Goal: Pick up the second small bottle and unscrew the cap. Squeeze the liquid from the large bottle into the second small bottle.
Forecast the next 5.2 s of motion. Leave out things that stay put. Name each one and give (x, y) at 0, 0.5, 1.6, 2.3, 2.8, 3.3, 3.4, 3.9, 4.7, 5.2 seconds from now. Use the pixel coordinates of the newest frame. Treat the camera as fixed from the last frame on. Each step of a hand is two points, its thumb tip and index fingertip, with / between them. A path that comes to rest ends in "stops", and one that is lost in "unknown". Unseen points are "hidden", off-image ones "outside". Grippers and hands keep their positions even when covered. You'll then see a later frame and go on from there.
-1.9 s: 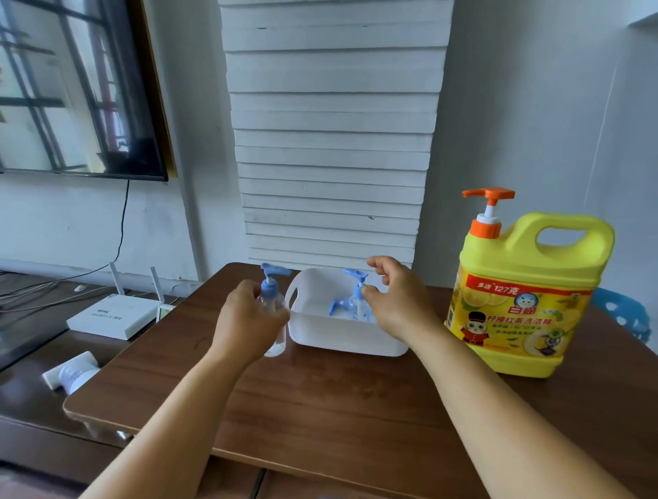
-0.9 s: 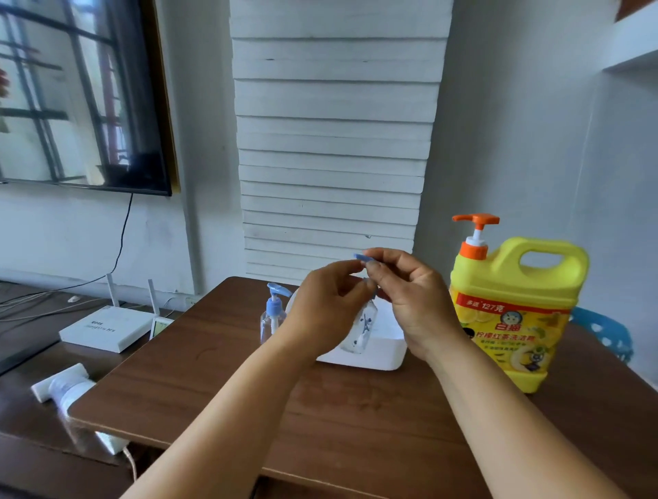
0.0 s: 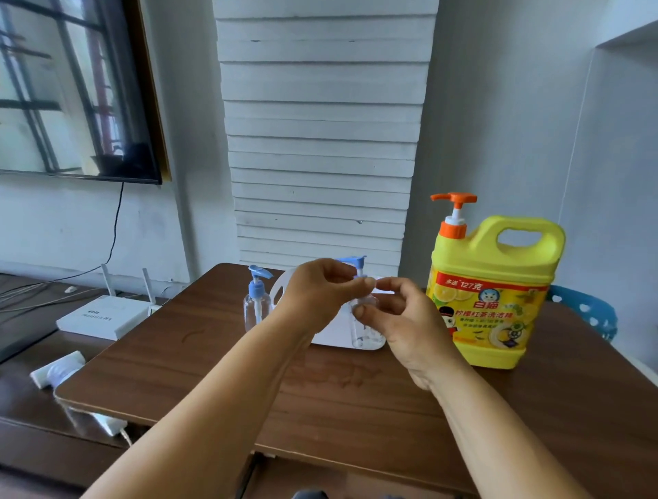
small clear plastic bottle: (364, 320) (371, 324) (383, 310) (406, 221) (413, 210) (416, 216) stops
blue pump head: (357, 269) (366, 271) (344, 358) stops
left hand: (372, 275)/(360, 274) (380, 277)/(373, 284) (371, 322)/(372, 299) (414, 231)/(415, 216) (421, 216)/(422, 202) (427, 221)/(424, 210) (426, 217)/(423, 208) (426, 221)/(423, 210) (429, 215)/(425, 204) (428, 222)/(422, 212)
right hand: (351, 305)/(371, 279) (356, 307)/(380, 280) (371, 296)/(387, 278) (457, 183)/(451, 176) (449, 187)/(442, 194) (444, 198)/(442, 205) (443, 193)/(440, 198) (443, 200)/(439, 201) (442, 196)/(438, 198) (443, 198)/(443, 206)

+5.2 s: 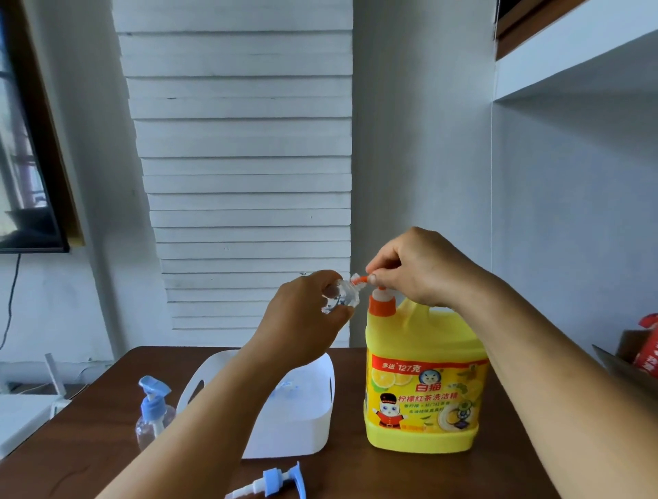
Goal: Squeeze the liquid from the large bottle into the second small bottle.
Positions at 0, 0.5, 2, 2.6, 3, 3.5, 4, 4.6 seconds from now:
left hand: (354, 301)/(348, 288) (354, 292)/(352, 278) (355, 297)/(348, 282) (355, 301)/(351, 284) (352, 293)/(349, 275) (353, 299)/(350, 285) stops

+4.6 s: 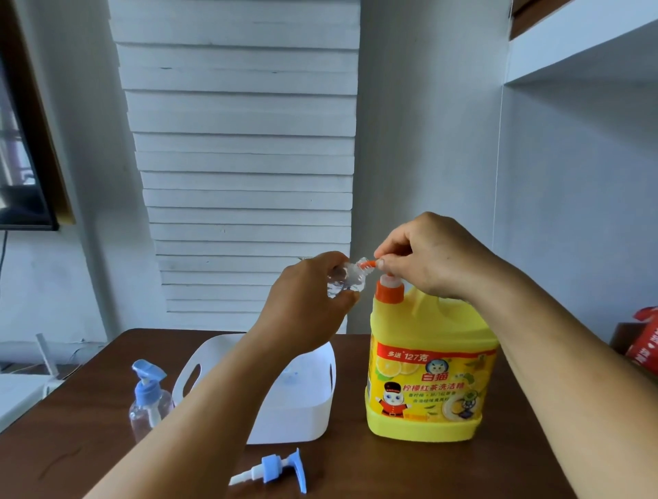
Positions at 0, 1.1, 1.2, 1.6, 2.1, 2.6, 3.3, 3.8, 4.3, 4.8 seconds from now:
left hand: (360, 285)/(357, 267) (362, 287)/(358, 276) (361, 282)/(358, 268) (361, 283)/(358, 268) (361, 288)/(357, 272) (361, 291)/(357, 274) (363, 283)/(358, 267) (362, 286)/(357, 269) (362, 290)/(357, 273) (371, 295)/(349, 271)

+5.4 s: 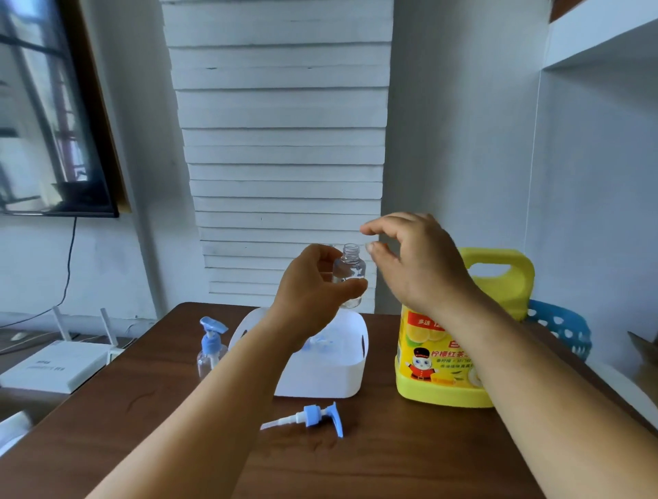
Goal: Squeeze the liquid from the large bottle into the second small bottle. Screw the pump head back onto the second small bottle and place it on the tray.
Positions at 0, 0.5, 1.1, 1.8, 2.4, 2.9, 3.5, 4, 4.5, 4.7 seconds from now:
small clear plastic bottle: (350, 275) (284, 363) (271, 371) (282, 381) (293, 359) (310, 352) (313, 352) (311, 352) (311, 356) (314, 358)
blue pump head: (313, 415) (306, 419) (322, 345) (319, 341) (286, 321) (306, 313) (306, 314) (298, 308) (303, 315) (313, 317)
left hand: (364, 277)/(344, 254) (294, 378)/(280, 342) (281, 376)/(271, 347) (292, 389)/(287, 360) (305, 354)/(298, 331) (314, 314)/(319, 313) (314, 312)/(322, 310) (326, 327)/(320, 306) (323, 321)/(326, 308) (319, 318)/(331, 306)
right hand: (372, 235)/(362, 220) (312, 393)/(298, 375) (321, 341)/(312, 331) (320, 335)/(305, 328) (290, 381)/(284, 339) (288, 372)/(294, 338) (290, 370)/(296, 339) (289, 374)/(295, 338) (289, 375)/(294, 343) (292, 374)/(296, 344)

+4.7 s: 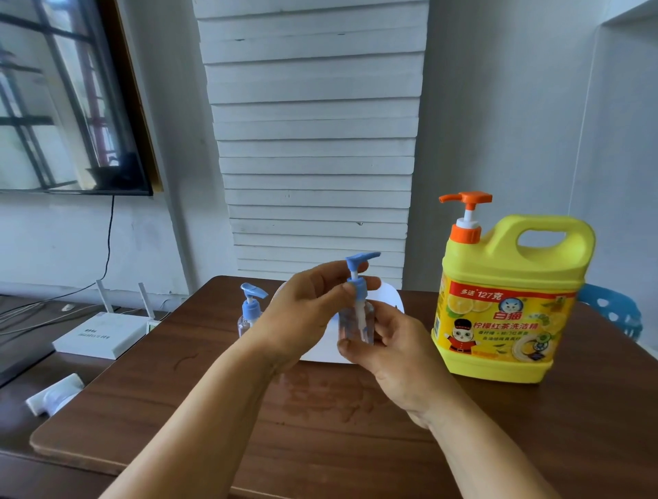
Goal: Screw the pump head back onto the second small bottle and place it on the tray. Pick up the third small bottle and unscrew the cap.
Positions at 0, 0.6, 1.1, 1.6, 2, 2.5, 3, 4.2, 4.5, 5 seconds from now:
small clear plastic bottle: (356, 323) (358, 321) (358, 321) (353, 322) (345, 326) (336, 339) (291, 358) (281, 365) stops
blue pump head: (357, 280) (357, 273) (360, 279) (352, 277) (342, 280) (338, 292) (293, 308) hidden hidden hidden
small clear plastic bottle: hidden hidden hidden hidden hidden hidden (347, 314) hidden hidden (342, 283)
blue pump head: hidden hidden hidden hidden hidden hidden (322, 317) (336, 308) (338, 307) (344, 230)
left hand: (362, 283)/(374, 271) (366, 280)/(368, 267) (366, 281)/(366, 265) (371, 285)/(362, 291) (365, 289)/(354, 294) (351, 300)/(353, 310) (302, 311)/(286, 280) (325, 274)/(333, 274) (323, 270)/(329, 265) (338, 233)/(360, 245)
right hand: (334, 338)/(337, 309) (334, 332)/(336, 306) (335, 330)/(336, 307) (332, 334)/(333, 308) (326, 337)/(323, 315) (320, 348)/(319, 323) (282, 365)/(288, 350) (344, 299)/(342, 287) (344, 307)/(350, 304) (333, 271)/(329, 267)

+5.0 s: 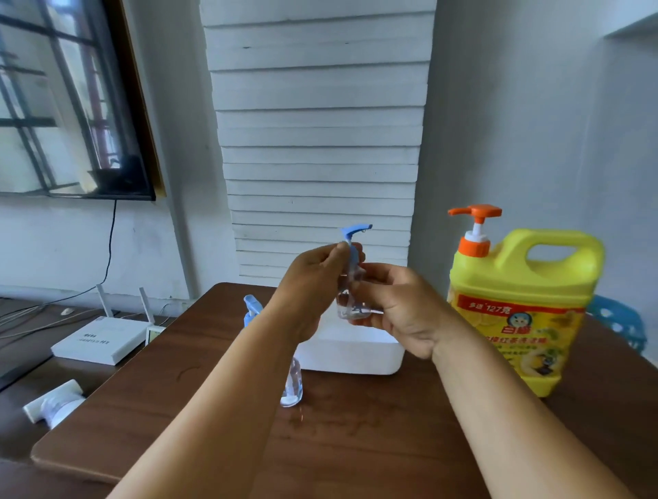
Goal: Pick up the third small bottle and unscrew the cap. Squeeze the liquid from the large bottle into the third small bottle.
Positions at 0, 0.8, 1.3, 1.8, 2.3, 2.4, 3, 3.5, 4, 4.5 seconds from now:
small clear plastic bottle: (351, 296) (388, 317) (402, 319) (398, 314) (403, 276) (410, 262) (432, 242) (431, 235) (434, 237) (437, 233)
blue pump head: (353, 242) (386, 268) (371, 276) (379, 400) (373, 401) stops
left hand: (346, 245)/(369, 257) (382, 272)/(391, 271) (374, 278)/(373, 293) (374, 397)/(369, 392) (417, 291)/(406, 270) (429, 276)/(416, 245) (440, 250)/(432, 217) (436, 242)/(431, 204) (438, 243)/(441, 212) (441, 238)/(445, 213)
right hand: (342, 283)/(338, 280) (370, 313)/(379, 291) (388, 310)/(402, 299) (386, 314)/(401, 287) (398, 269)/(403, 253) (419, 237)/(423, 222) (473, 196)/(462, 202) (465, 203)/(458, 210) (462, 211)/(461, 222) (464, 209)/(456, 214)

